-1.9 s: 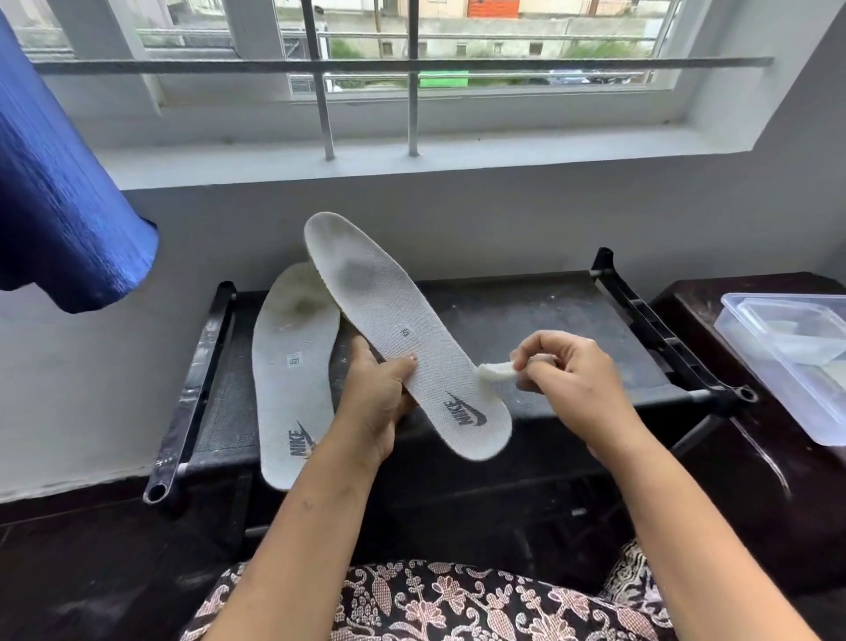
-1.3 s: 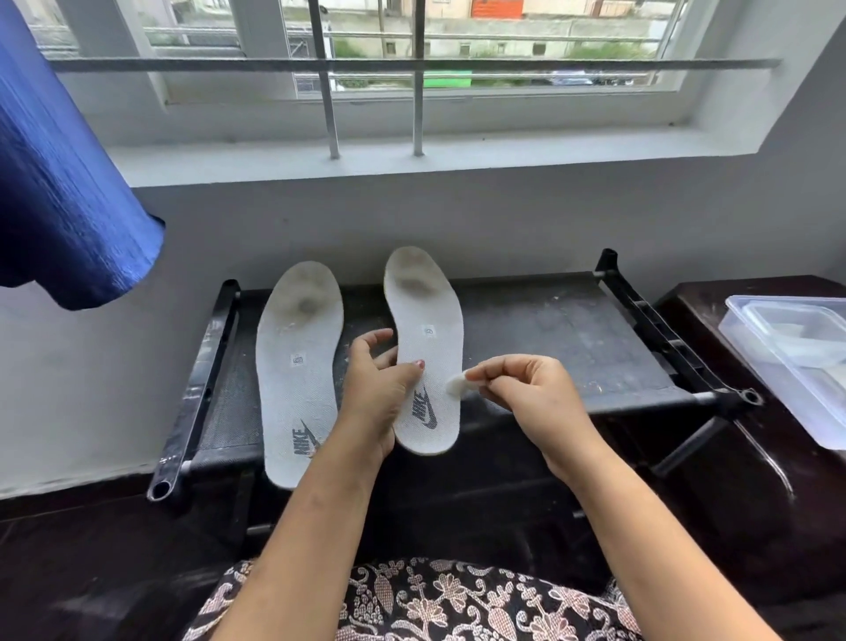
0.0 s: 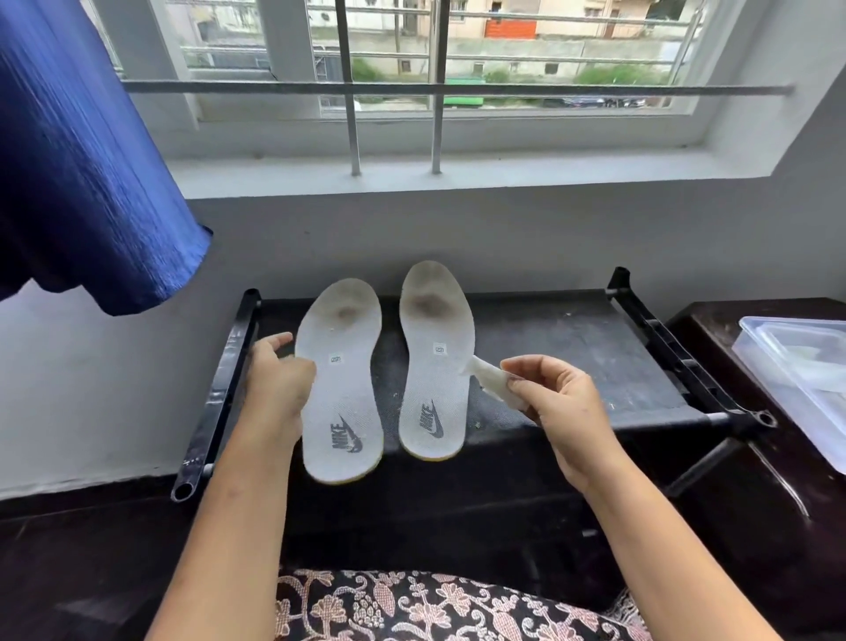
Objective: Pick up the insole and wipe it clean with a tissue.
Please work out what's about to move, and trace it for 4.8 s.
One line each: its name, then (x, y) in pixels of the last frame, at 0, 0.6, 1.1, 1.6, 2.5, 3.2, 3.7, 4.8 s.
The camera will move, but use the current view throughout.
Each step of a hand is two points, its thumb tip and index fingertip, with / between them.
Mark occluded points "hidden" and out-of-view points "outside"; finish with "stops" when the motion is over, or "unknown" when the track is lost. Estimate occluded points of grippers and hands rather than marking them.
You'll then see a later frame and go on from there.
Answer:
grey Nike insole: (340, 378) (485, 401) (479, 395) (476, 403) (500, 444) (499, 456) (481, 430) (467, 409)
white tissue: (496, 382) (542, 349) (495, 369) (498, 365) (481, 362) (491, 336) (593, 325) (453, 368)
left hand: (305, 370)/(289, 335) (453, 376)/(456, 346) (454, 359)/(457, 344) (444, 344)/(464, 324) (504, 407)/(517, 357) (508, 416)/(525, 360) (483, 399)/(503, 349) (435, 337)/(471, 340)
right hand: (506, 379)/(500, 367) (555, 357)/(552, 330) (513, 383)/(496, 357) (512, 369)/(495, 351) (511, 387)/(483, 367) (518, 372)/(494, 351) (610, 343)/(591, 309) (481, 385)/(443, 367)

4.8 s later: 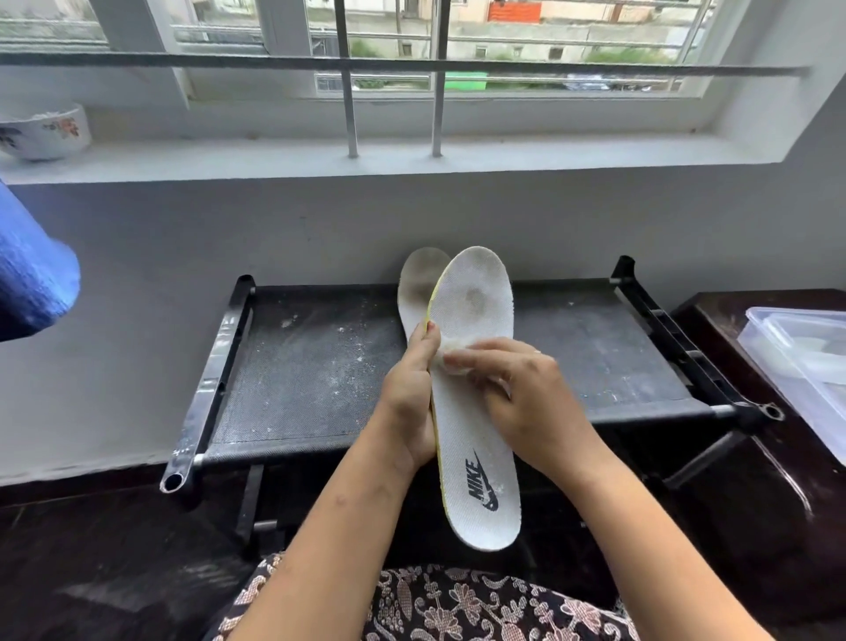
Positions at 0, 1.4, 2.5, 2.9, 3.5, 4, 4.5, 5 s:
grey Nike insole: (467, 399) (417, 344) (442, 352) (403, 340) (459, 361) (414, 347) (435, 361) (525, 437)
white tissue: (452, 357) (439, 388) (477, 363) (487, 460) (486, 347) (474, 487) (491, 353) (539, 317)
left hand: (434, 325)/(471, 329) (374, 317)/(376, 288) (397, 319)/(396, 289) (354, 320)/(350, 290) (412, 309)/(434, 298) (357, 307)/(437, 318) (358, 305)/(453, 308) (514, 342)/(570, 406)
right hand: (480, 375)/(442, 356) (467, 407)/(432, 396) (506, 368)/(476, 344) (515, 463)/(486, 469) (512, 358)/(490, 327) (493, 488)/(463, 485) (509, 359)/(491, 332) (555, 331)/(540, 312)

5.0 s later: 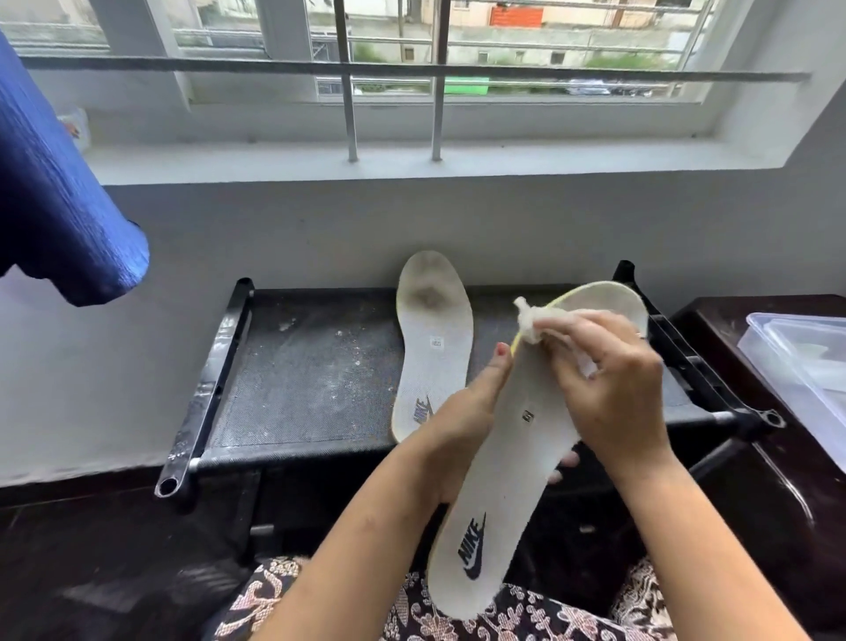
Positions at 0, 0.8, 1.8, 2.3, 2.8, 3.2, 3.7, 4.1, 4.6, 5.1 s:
grey Nike insole: (522, 443) (481, 417) (484, 412) (503, 424) (470, 388) (361, 329) (330, 332) (308, 339) (324, 364) (325, 355)
white tissue: (537, 322) (454, 351) (496, 346) (561, 304) (464, 339) (407, 429) (483, 366) (468, 463) (507, 362) (477, 348)
left hand: (512, 347)/(568, 412) (429, 321)/(506, 363) (460, 330)/(519, 368) (485, 331)/(546, 382) (428, 305)/(506, 339) (286, 310)/(369, 290) (259, 320)/(323, 292) (233, 320)/(309, 288) (311, 360)/(316, 335) (311, 359)/(290, 312)
right hand: (553, 336)/(539, 317) (457, 388)/(444, 364) (503, 371)/(488, 363) (563, 328)/(555, 323) (486, 359)/(474, 362) (428, 436)/(410, 432) (499, 377)/(487, 368) (477, 443)/(454, 449) (517, 377)/(490, 377) (438, 389)/(464, 341)

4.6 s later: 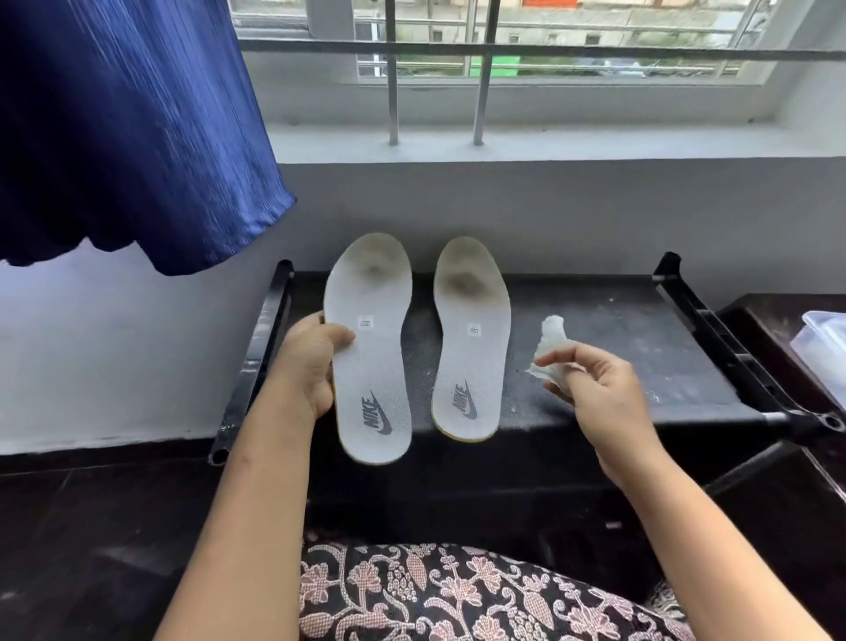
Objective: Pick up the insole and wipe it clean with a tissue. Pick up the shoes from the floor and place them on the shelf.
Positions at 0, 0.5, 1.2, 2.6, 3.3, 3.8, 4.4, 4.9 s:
grey Nike insole: (472, 338) (470, 339) (448, 339) (444, 333) stops
grey Nike insole: (368, 346) (368, 337) (353, 337) (356, 298) stops
white tissue: (550, 352) (517, 336) (489, 331) (771, 345) outside outside stops
left hand: (352, 342)/(356, 319) (351, 342)/(331, 295) (336, 340)/(314, 297) (612, 372)/(630, 327) (800, 404)/(840, 370) outside outside outside
right hand: (559, 367)/(533, 366) (477, 376)/(503, 329) (456, 375)/(470, 323) (754, 352)/(808, 347) outside outside outside outside

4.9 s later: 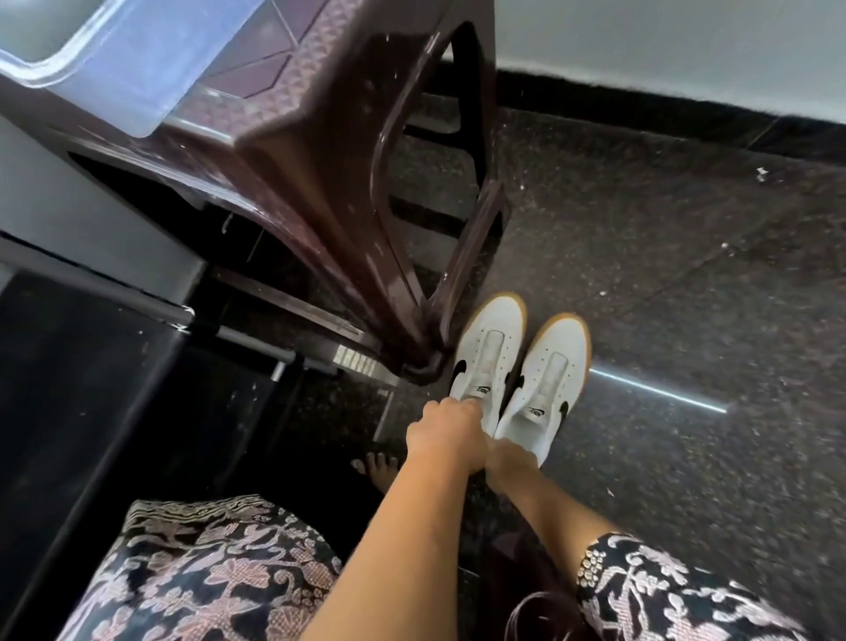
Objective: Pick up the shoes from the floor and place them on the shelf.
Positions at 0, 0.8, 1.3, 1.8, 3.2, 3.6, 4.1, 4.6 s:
white Nike sneaker: (485, 363) (471, 369) (478, 384) (474, 378) outside outside outside outside
white Nike sneaker: (545, 387) (536, 415) (553, 405) (641, 394) hidden hidden outside hidden
left hand: (464, 436)/(474, 408) (477, 420)/(480, 386) (498, 446)/(478, 391) (524, 526)/(485, 376) unknown
right hand: (486, 456)/(476, 442) (501, 425)/(487, 406) (530, 411)/(558, 370) (647, 485)/(656, 384) unknown

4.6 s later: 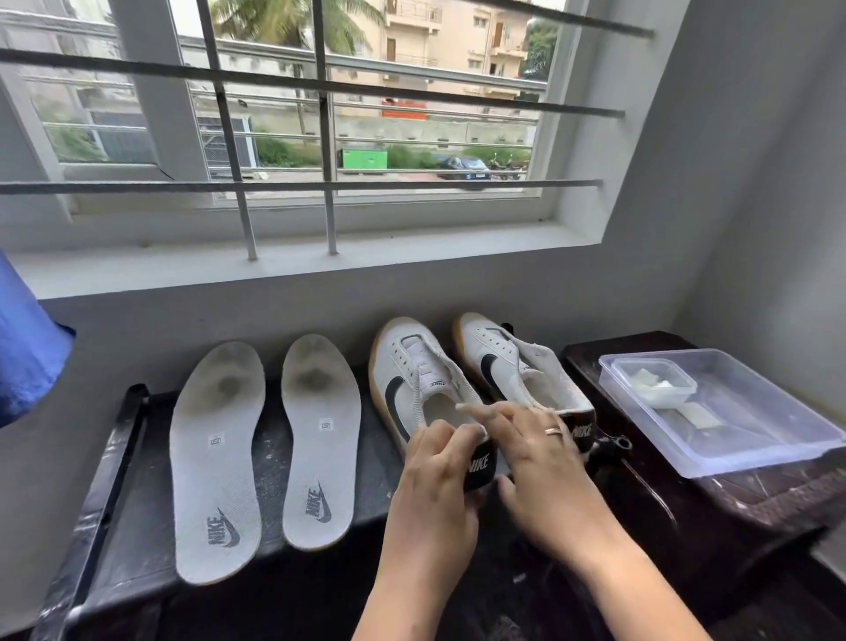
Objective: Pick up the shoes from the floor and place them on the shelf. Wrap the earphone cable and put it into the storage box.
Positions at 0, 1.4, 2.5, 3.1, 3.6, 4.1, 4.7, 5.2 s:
white Nike sneaker: (423, 394) (450, 394) (461, 405) (461, 405) hidden hidden hidden hidden
left hand: (476, 479)/(493, 435) (476, 492)/(485, 423) outside outside outside outside outside outside
right hand: (496, 468)/(459, 399) (496, 496)/(505, 409) outside outside outside outside outside outside

